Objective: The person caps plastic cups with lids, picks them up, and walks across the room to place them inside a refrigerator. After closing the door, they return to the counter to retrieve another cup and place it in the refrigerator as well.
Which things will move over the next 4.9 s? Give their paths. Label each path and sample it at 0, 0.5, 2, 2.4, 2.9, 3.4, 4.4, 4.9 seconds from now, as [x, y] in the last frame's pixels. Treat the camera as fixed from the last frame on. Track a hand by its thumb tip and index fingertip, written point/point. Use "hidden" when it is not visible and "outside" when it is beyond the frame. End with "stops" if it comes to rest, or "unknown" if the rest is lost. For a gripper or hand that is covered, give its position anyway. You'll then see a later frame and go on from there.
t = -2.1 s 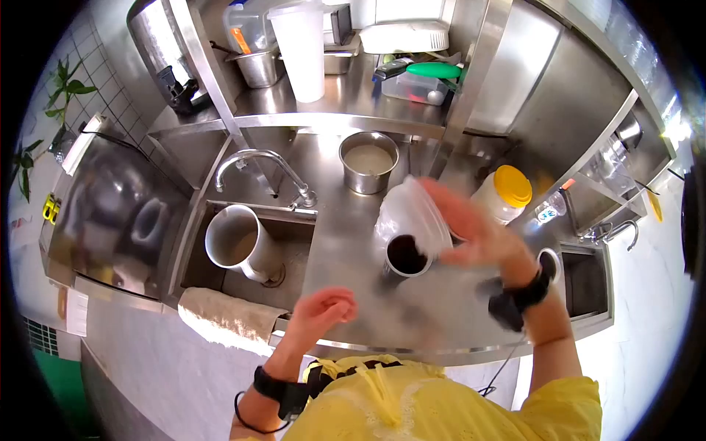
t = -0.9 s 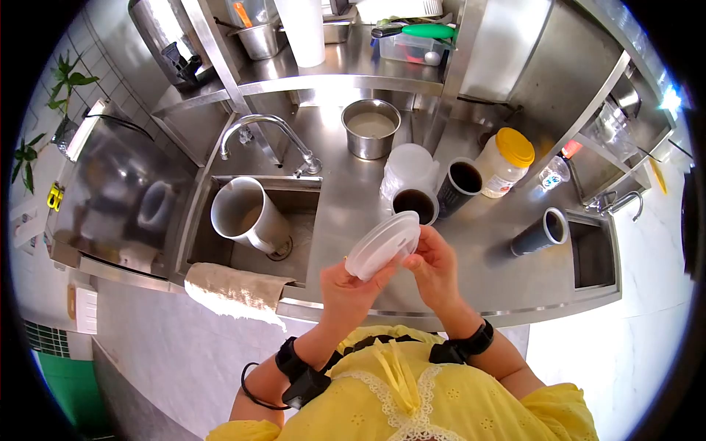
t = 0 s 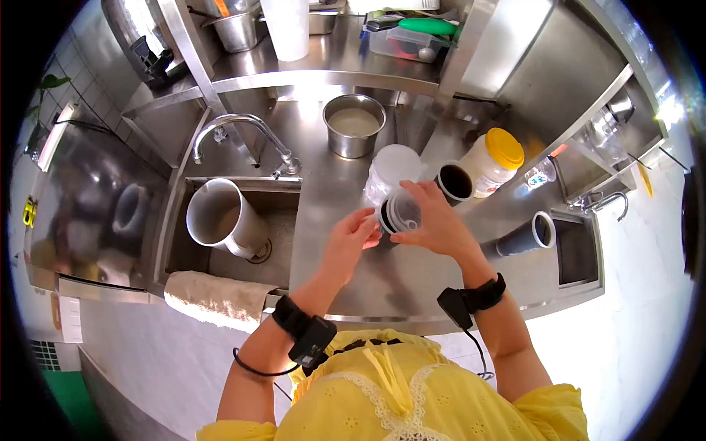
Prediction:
dark plastic cup: [393, 219] [392, 215] [410, 240] [407, 242] [407, 243] [410, 250] [412, 251] [361, 244]
translucent plastic lid: [404, 211] [395, 211] [412, 237] [409, 239] [409, 240] [414, 247] [415, 247] [361, 241]
left hand: [372, 218]/[375, 212] [381, 214]/[381, 205] [395, 246]/[392, 243] [395, 234]/[393, 229] [396, 241]/[397, 235] [401, 255]/[398, 250] [406, 241]/[410, 239] [379, 259]/[366, 226]
right hand: [400, 239]/[409, 183] [389, 238]/[391, 185] [418, 263]/[414, 203] [404, 263]/[412, 214] [403, 264]/[407, 213] [417, 271]/[401, 225] [409, 267]/[401, 229] [361, 264]/[353, 221]

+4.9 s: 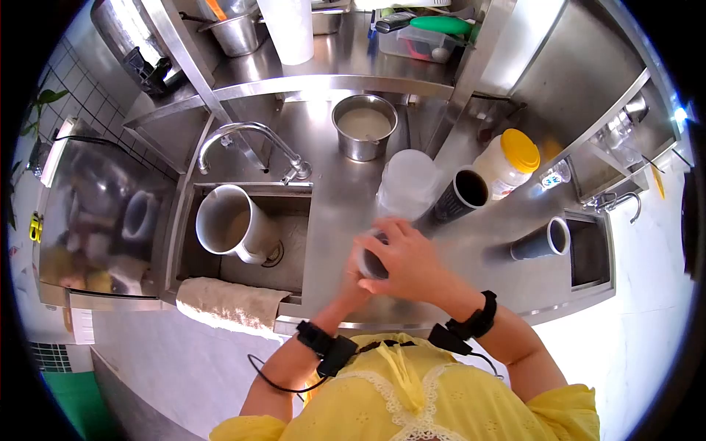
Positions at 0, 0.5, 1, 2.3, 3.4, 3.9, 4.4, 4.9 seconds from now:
dark plastic cup: [374, 258] [340, 236] stops
dark plastic cup: [461, 196] [461, 196] [461, 196] [461, 196] [461, 196] [455, 197] [455, 210] [460, 267]
translucent plastic lid: [374, 256] [338, 232] stops
translucent plastic lid: [411, 172] [407, 173] [463, 198] [445, 250] [486, 231] [465, 185] [464, 201] [463, 266]
left hand: [392, 272]/[379, 237] [354, 261]/[334, 214] [359, 298]/[373, 280] [446, 287]/[447, 269] [443, 265]/[450, 259] [400, 279]/[407, 275] [414, 274]/[421, 270] [449, 265]/[451, 259]
right hand: [374, 279]/[366, 237] [414, 199]/[399, 156] [499, 212]/[448, 156] [458, 276]/[457, 250] [475, 251]/[484, 201] [457, 209]/[457, 167] [465, 219]/[456, 187] [460, 288]/[454, 251]

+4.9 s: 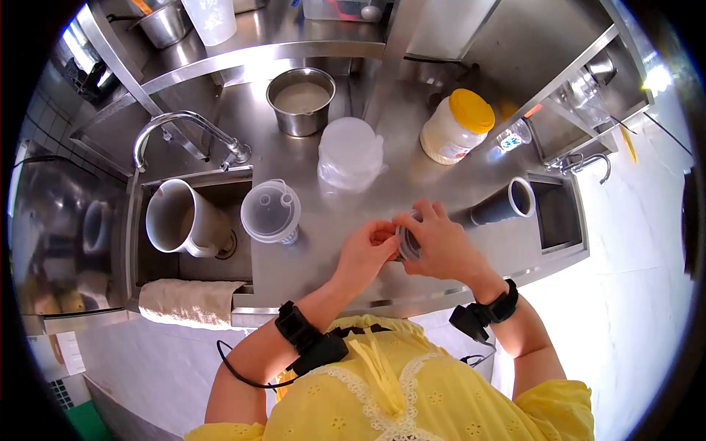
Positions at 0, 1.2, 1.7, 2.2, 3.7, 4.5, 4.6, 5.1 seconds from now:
dark plastic cup: [411, 237] [402, 243] [418, 251] [417, 254] [430, 250] stops
translucent plastic lid: [413, 236] [410, 244] [422, 250] [421, 253] [433, 248] stops
left hand: [396, 236]/[398, 229] [404, 227]/[405, 228] [403, 252]/[402, 247] [411, 239]/[413, 233] [417, 259]/[416, 254] [423, 257]/[420, 251] [422, 260]/[418, 252] [423, 250]/[421, 246]
right hand: [412, 261]/[399, 220] [400, 260]/[405, 211] [422, 272]/[418, 212] [419, 275]/[422, 226] [427, 279]/[446, 218] [438, 278]/[434, 222] [427, 274]/[436, 220] [426, 273]/[432, 227]

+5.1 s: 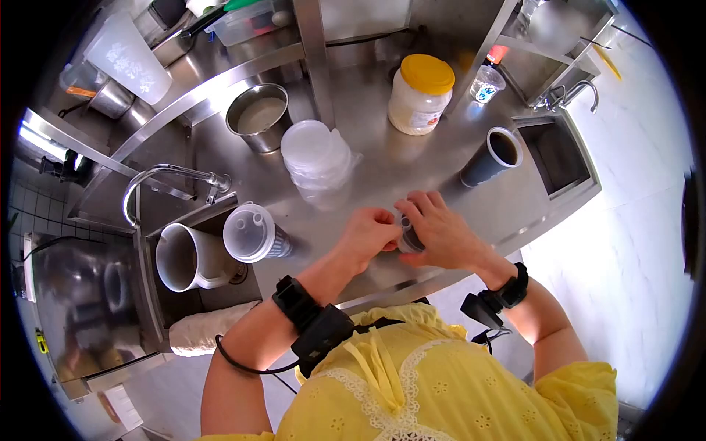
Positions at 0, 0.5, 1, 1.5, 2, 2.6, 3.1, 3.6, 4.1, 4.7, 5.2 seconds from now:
dark plastic cup: [409, 234] [413, 228] [410, 227] [353, 230] stops
translucent plastic lid: [411, 232] [415, 226] [412, 225] [351, 230] stops
translucent plastic lid: hidden hidden hidden hidden [294, 137] [439, 205] [469, 220] [434, 246] [415, 259] [426, 259] [473, 195]
translucent plastic lid: hidden hidden hidden hidden [295, 140] [440, 207] [465, 221] [439, 165] [302, 143] [307, 147] [307, 147]
left hand: [401, 232]/[399, 228] [402, 240]/[402, 237] [398, 234]/[404, 224] [329, 250]/[329, 247] [309, 297]/[315, 293] [413, 276]/[424, 262] [467, 225]/[468, 227] [417, 250]/[425, 250] [403, 264]/[410, 267] [409, 263]/[418, 264] [462, 218]/[464, 209]
right hand: [409, 254]/[402, 206] [408, 250]/[406, 195] [403, 249]/[391, 219] [322, 202]/[303, 161] [310, 157]/[285, 125] [480, 186]/[433, 185] [484, 214]/[472, 192] [452, 165]/[433, 142] [302, 121]/[299, 118] [363, 119]/[354, 112] [494, 214]/[486, 208]

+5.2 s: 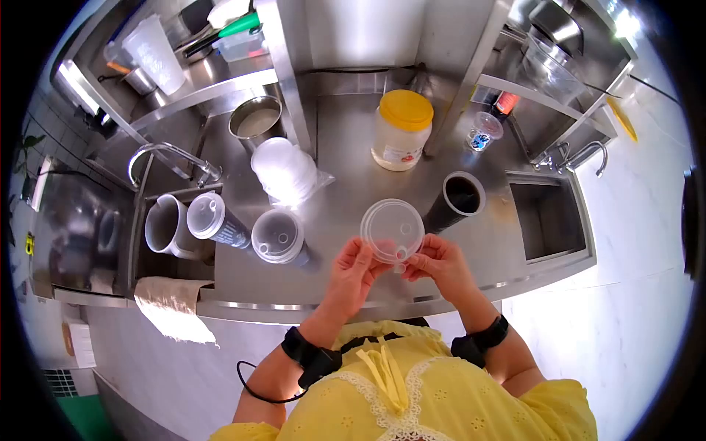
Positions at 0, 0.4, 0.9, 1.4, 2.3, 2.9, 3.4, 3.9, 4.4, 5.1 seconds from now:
translucent plastic lid: [392, 230] [406, 219] [423, 225] [446, 226] [458, 192] [457, 191] [458, 190] [458, 194] stops
left hand: [369, 248]/[377, 242] [407, 246]/[399, 231] [424, 253]/[425, 237] [440, 252]/[436, 232] [447, 196]/[446, 188] [448, 199]/[447, 192] [446, 187]/[448, 184] [446, 204]/[443, 201] [445, 190]/[445, 187] [452, 215]/[449, 213]
right hand: [413, 255]/[408, 248] [436, 254]/[434, 255] [438, 246]/[442, 239] [457, 257]/[475, 205] [454, 218]/[453, 168] [455, 212]/[453, 174] [457, 212]/[450, 173] [464, 216]/[452, 167] [461, 218]/[452, 177] [461, 230]/[458, 179]

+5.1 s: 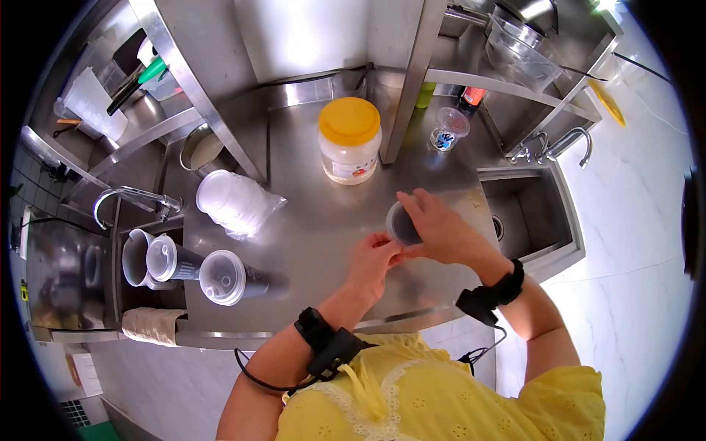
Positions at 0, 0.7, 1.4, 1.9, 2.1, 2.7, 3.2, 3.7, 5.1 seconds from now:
dark plastic cup: [403, 226] [412, 236] [413, 231] [419, 230] [417, 230] [422, 235] [420, 236] [419, 237] [401, 223]
translucent plastic lid: [406, 223] [417, 233] [419, 226] [424, 225] [422, 225] [427, 231] [428, 230] [432, 229] [416, 220]
translucent plastic lid: [217, 193] [217, 193] [217, 193] [217, 193] [217, 193] [217, 193] [217, 193] [217, 193] [208, 177]
left hand: [399, 241]/[397, 239] [403, 232]/[401, 232] [408, 222]/[408, 217] [415, 234]/[412, 230] [410, 232]/[409, 228] [421, 236]/[419, 236] [421, 224]/[421, 224] [391, 274]/[397, 264] [206, 195]/[211, 162]
right hand: [412, 256]/[405, 199] [434, 255]/[400, 210] [425, 254]/[413, 201] [428, 257]/[421, 197] [418, 257]/[418, 199] [439, 257]/[415, 209] [427, 250]/[419, 210] [426, 245]/[414, 210] [229, 164]/[223, 159]

